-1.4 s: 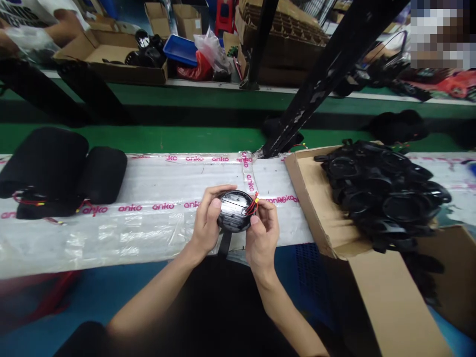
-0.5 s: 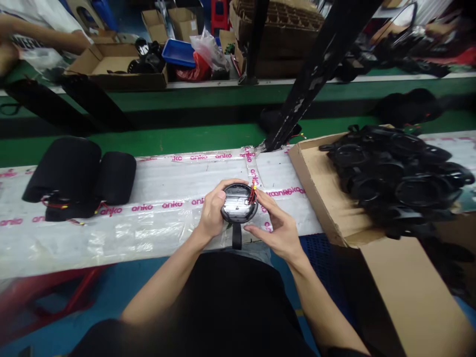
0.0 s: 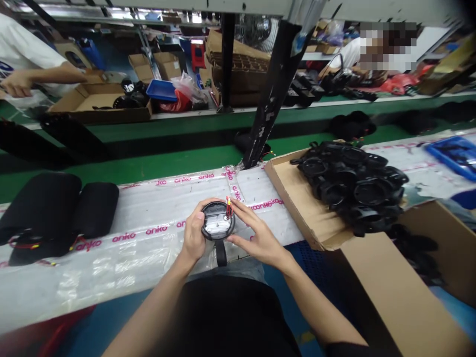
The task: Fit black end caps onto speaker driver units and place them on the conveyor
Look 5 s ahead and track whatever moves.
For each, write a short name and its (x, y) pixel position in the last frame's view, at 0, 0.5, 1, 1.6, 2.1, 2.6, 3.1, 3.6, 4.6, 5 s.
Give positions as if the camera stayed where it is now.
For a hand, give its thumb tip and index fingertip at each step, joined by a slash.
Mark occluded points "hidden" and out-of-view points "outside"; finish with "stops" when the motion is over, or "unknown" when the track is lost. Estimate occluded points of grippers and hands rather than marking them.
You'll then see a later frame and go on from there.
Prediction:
black cylindrical speaker with strapped cap: (217, 220) (215, 222) (195, 187) (160, 127) (147, 132) stops
black cylindrical speaker unit with wires: (251, 143) (251, 143) (251, 143) (251, 143) (241, 138) (200, 130) (211, 214) (219, 218) stops
left hand: (202, 211)/(219, 203) (203, 231)/(211, 198) (203, 204)/(188, 177) (171, 139)/(154, 125) (237, 152)/(251, 137) (215, 152)/(194, 126) (208, 239)/(194, 215) (221, 239)/(212, 201) (222, 229)/(213, 204) (218, 233)/(216, 201)
right hand: (228, 239)/(228, 203) (238, 242)/(234, 208) (238, 226)/(230, 223) (239, 223)/(232, 224) (240, 222)/(233, 224) (236, 224)/(231, 214) (219, 229)/(223, 194) (222, 237)/(237, 200) (227, 234)/(233, 203) (230, 234)/(232, 203)

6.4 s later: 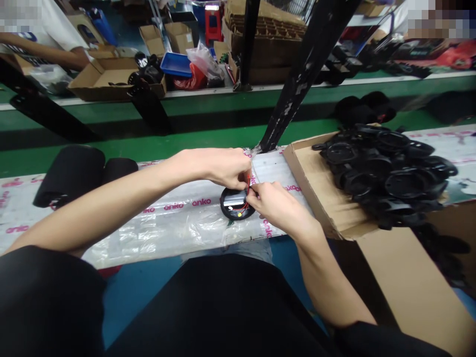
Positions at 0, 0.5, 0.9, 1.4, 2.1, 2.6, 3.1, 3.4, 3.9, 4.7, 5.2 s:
black cylindrical speaker unit with wires: (237, 202) (238, 205) (240, 204) (240, 203) (238, 202) (239, 204) (238, 196) (233, 193) (236, 196) (241, 197) (241, 199)
black end cap with strap: hidden hidden hidden hidden hidden hidden (337, 161) (264, 203) (264, 200) (276, 185) (276, 180)
left hand: (241, 186)/(237, 192) (226, 185)/(227, 182) (226, 217)/(230, 217) (233, 224)/(233, 218) (237, 226)/(239, 222) (240, 232)/(217, 189) (242, 218)/(226, 174) (235, 212)/(230, 180) (243, 197)/(239, 198) (256, 189)/(255, 188) (255, 189)/(254, 190)
right hand: (251, 191)/(253, 205) (246, 191)/(251, 203) (272, 185)/(268, 181) (239, 223)/(236, 219) (243, 224)/(241, 222) (339, 177)/(345, 186) (338, 183)/(343, 186) (278, 209)/(272, 210) (259, 211)/(258, 187) (288, 190)/(267, 167) (279, 192)/(274, 159)

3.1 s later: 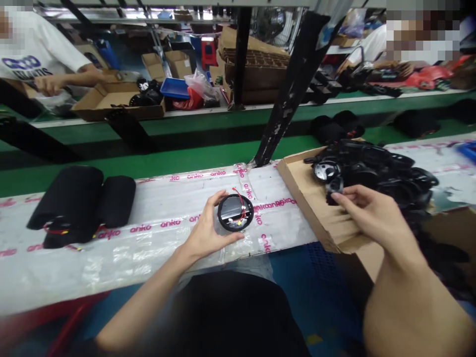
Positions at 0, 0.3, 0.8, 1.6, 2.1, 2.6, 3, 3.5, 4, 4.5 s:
black end cap with strap: (327, 176) (260, 217) (261, 214) (270, 201) (267, 196) (268, 199) (264, 200) (263, 200) (253, 205) (237, 209)
left hand: (240, 234)/(223, 190) (233, 228)/(227, 196) (240, 213)/(236, 214) (252, 204)/(251, 204) (251, 205)/(250, 206) (249, 203)/(248, 204) (249, 204)/(249, 206) (250, 206)/(249, 207) (250, 204)/(250, 207) (236, 211)/(242, 207)
right hand: (330, 197)/(335, 199) (275, 223)/(269, 224) (257, 226)/(255, 202) (282, 206)/(262, 183) (274, 208)/(268, 176) (276, 215)/(271, 175) (269, 216)/(269, 177) (271, 216)/(265, 177) (268, 223)/(258, 183) (238, 233)/(243, 187)

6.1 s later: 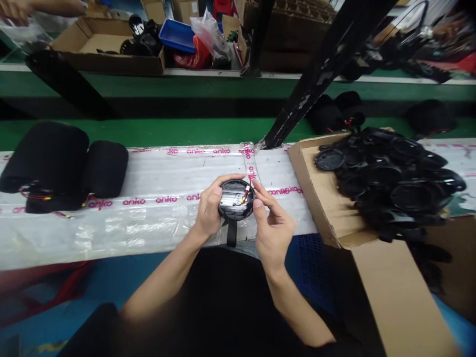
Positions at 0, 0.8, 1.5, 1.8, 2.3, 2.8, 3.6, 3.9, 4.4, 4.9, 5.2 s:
black cylindrical speaker unit with wires: (236, 200) (236, 199) (216, 154) (185, 85) (166, 87) stops
black end cap with strap: (236, 199) (236, 199) (220, 141) (185, 70) (158, 64) stops
black cylindrical speaker unit with wires: (324, 116) (324, 116) (324, 116) (324, 116) (324, 116) (323, 105) (229, 194) stops
left hand: (221, 184)/(241, 178) (223, 187)/(242, 180) (225, 175)/(216, 144) (200, 100)/(182, 82) (180, 126)/(172, 121) (205, 224)/(210, 209) (233, 216)/(218, 174) (228, 212)/(216, 177) (200, 170)/(225, 175) (229, 176)/(224, 180) (229, 178)/(224, 186)
right hand: (256, 200)/(254, 191) (242, 220)/(253, 190) (267, 209)/(261, 208) (268, 206)/(261, 208) (336, 113)/(335, 103) (319, 115)/(341, 93) (238, 216)/(250, 172) (234, 210)/(240, 180) (233, 205)/(242, 180) (244, 184)/(237, 194) (241, 185)/(243, 204)

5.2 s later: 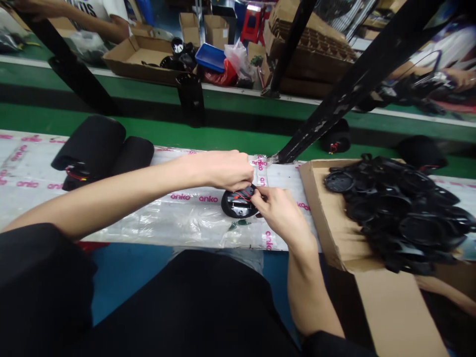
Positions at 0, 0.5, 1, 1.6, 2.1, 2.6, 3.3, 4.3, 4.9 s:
black cylindrical speaker unit with wires: (240, 200) (238, 200) (241, 202) (240, 203) (240, 205) (243, 201) (242, 201) (248, 205) (248, 207)
black end cap with strap: (340, 181) (340, 181) (340, 181) (340, 181) (340, 181) (340, 181) (359, 180) (277, 204) (279, 194)
left hand: (245, 183)/(239, 190) (245, 184)/(241, 188) (221, 212)/(222, 207) (225, 210)/(230, 215) (224, 197)/(227, 200) (231, 189)/(226, 200) (237, 213)/(241, 182) (253, 199)/(258, 200) (258, 196)/(256, 197)
right hand: (254, 191)/(255, 209) (253, 191)/(251, 206) (256, 182)/(251, 172) (237, 220)/(234, 219) (235, 221)/(235, 214) (238, 226)/(236, 220) (351, 180)/(353, 185) (292, 206)/(269, 197) (290, 203)/(272, 178)

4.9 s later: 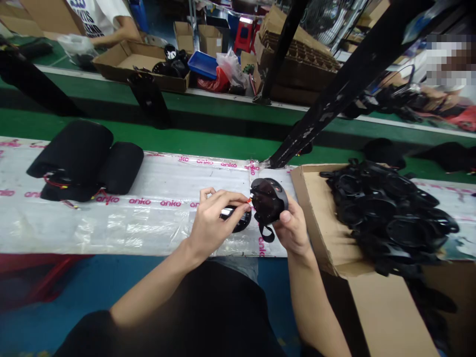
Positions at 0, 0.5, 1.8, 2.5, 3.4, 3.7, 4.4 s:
black end cap with strap: (269, 200) (271, 201) (263, 209) (259, 213) (235, 209) (232, 211) (231, 212)
left hand: (248, 204)/(246, 204) (249, 204)/(249, 205) (245, 208)/(247, 209) (242, 213)/(247, 214) (226, 196)/(235, 191) (216, 209)/(226, 194) (214, 203)/(218, 202)
right hand: (280, 210)/(263, 184) (281, 218)/(265, 182) (271, 226)/(263, 188) (249, 239)/(257, 189) (253, 212)/(255, 195) (249, 213)/(250, 207) (247, 215)/(246, 210)

